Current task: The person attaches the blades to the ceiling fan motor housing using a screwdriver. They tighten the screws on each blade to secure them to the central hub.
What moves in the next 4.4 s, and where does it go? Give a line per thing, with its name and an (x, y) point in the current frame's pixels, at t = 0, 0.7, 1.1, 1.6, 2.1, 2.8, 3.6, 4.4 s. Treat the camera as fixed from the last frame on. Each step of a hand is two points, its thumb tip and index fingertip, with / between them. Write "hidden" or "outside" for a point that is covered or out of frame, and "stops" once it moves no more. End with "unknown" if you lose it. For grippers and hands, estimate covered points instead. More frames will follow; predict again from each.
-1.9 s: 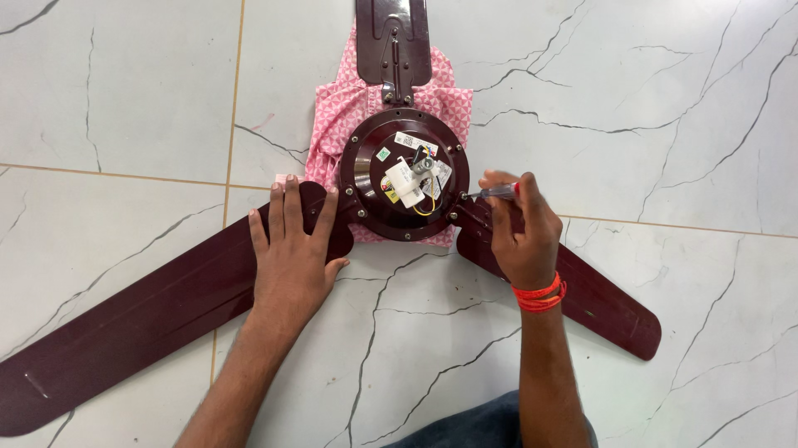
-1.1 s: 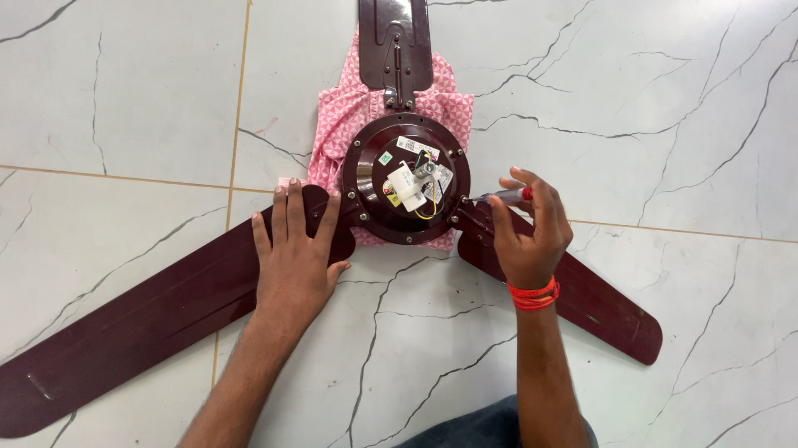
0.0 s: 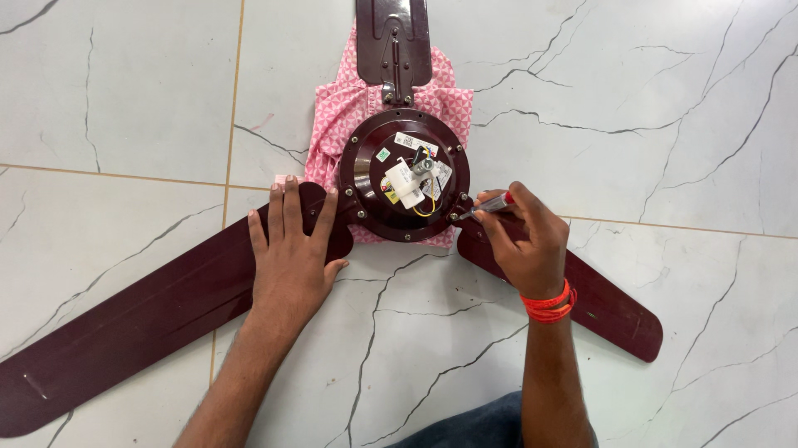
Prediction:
clear screwdriver with red cap: (490, 204) (489, 211) (485, 211) (481, 217) (483, 217) (488, 208) (490, 206) (514, 199)
right hand: (481, 210)/(506, 181) (497, 214)/(507, 190) (485, 218)/(493, 191) (461, 219)/(488, 207) (487, 221)/(497, 190) (476, 221)/(496, 196) (488, 216)/(508, 183) (506, 197)/(537, 176)

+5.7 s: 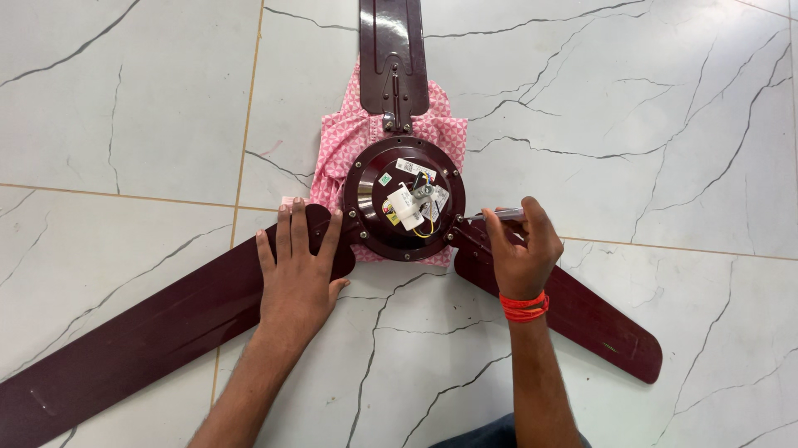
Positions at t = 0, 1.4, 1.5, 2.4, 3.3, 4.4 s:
clear screwdriver with red cap: (501, 214) (489, 231) (491, 231) (479, 236) (484, 236) (506, 209)
right hand: (489, 209)/(517, 197) (468, 227)/(496, 221) (468, 226)/(499, 227) (476, 239)/(482, 208) (465, 231)/(488, 235) (498, 207)/(507, 208)

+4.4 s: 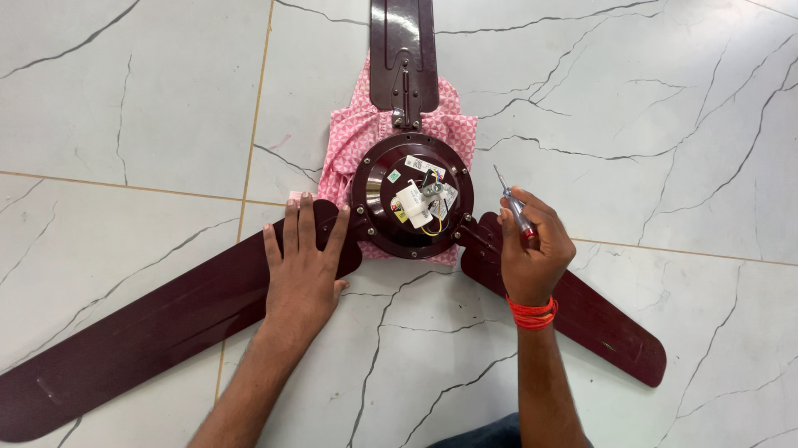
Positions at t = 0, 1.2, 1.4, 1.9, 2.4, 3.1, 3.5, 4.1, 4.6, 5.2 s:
clear screwdriver with red cap: (515, 209) (477, 222) (479, 221) (481, 219) (517, 122) hidden hidden hidden hidden hidden
left hand: (345, 285)/(344, 205) (330, 282)/(348, 207) (321, 276)/(348, 205) (340, 282)/(348, 207) (347, 280)/(340, 209) (356, 275)/(341, 210) (358, 159)/(351, 138) (391, 91)/(366, 89) (401, 115)/(398, 108) (384, 122)/(395, 117)
right hand: (506, 207)/(516, 208) (476, 220)/(474, 213) (475, 224)/(474, 216) (485, 222)/(480, 208) (500, 146)/(499, 139) (451, 146)/(478, 143) (443, 142)/(470, 143) stops

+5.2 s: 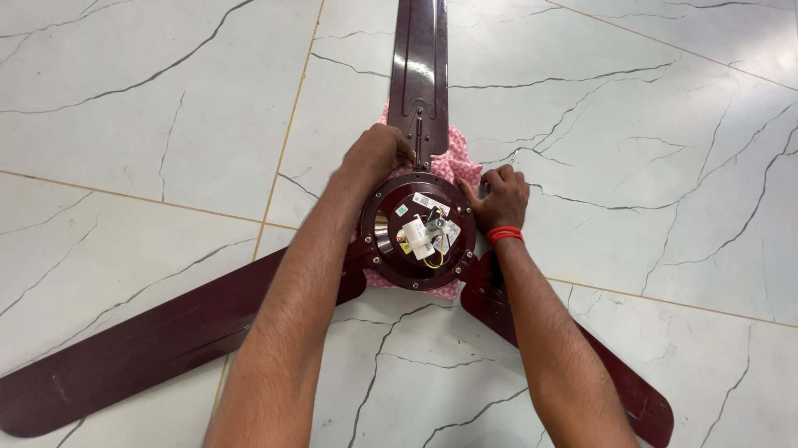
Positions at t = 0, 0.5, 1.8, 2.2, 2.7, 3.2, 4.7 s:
left hand: (402, 163)/(413, 159) (400, 161)/(412, 157) (408, 156)/(400, 157) (406, 146)/(404, 156) (421, 148)/(398, 139) (424, 170)/(403, 150) (422, 171)/(393, 130)

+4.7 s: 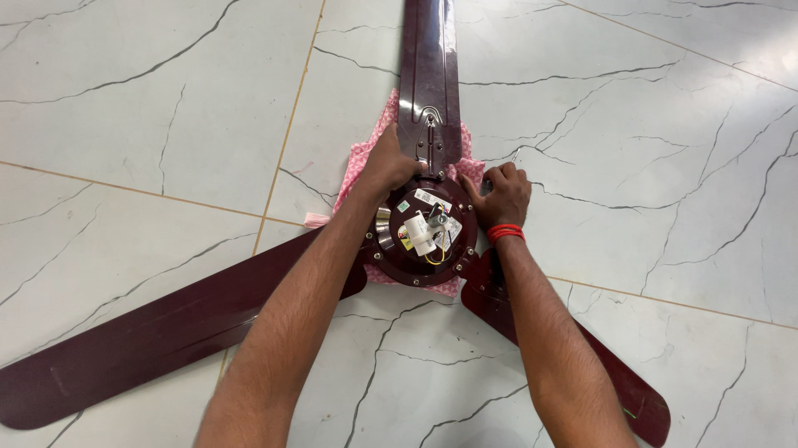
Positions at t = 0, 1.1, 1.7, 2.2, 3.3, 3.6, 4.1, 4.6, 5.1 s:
clear screwdriver with red cap: hidden hidden hidden hidden hidden hidden (501, 184) (496, 171) (480, 161)
maroon fan blade: (429, 72) (432, 75) (435, 74) (435, 73) (442, 47) stops
left hand: (424, 167)/(396, 125) (426, 171)/(398, 116) (444, 175)/(377, 118) (445, 177)/(385, 117) (399, 260)/(373, 198) (380, 278)/(370, 213) (373, 292)/(372, 221) (370, 286)/(367, 216) (371, 296)/(358, 213)
right hand: (461, 178)/(485, 186) (462, 179)/(486, 187) (462, 179)/(485, 185) (462, 178)/(486, 184) (467, 174)/(490, 181) (466, 178)/(489, 183) (480, 184)/(501, 181) (486, 168)/(488, 153) (467, 161)/(493, 135)

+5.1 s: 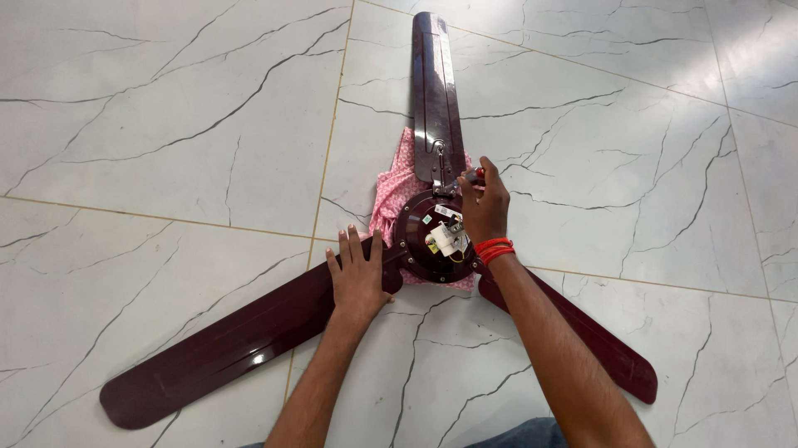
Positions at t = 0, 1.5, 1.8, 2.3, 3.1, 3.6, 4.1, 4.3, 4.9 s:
clear screwdriver with red cap: (470, 177) (467, 172) (466, 173) (453, 171) (457, 171) (451, 173) (456, 169) (459, 176) (477, 177)
right hand: (461, 178)/(477, 156) (457, 175)/(471, 151) (455, 175)/(470, 152) (459, 162)/(470, 164) (461, 162)/(468, 169) (444, 168)/(468, 179) (453, 172)/(454, 161) (451, 173)/(477, 184) (479, 167)/(489, 175)

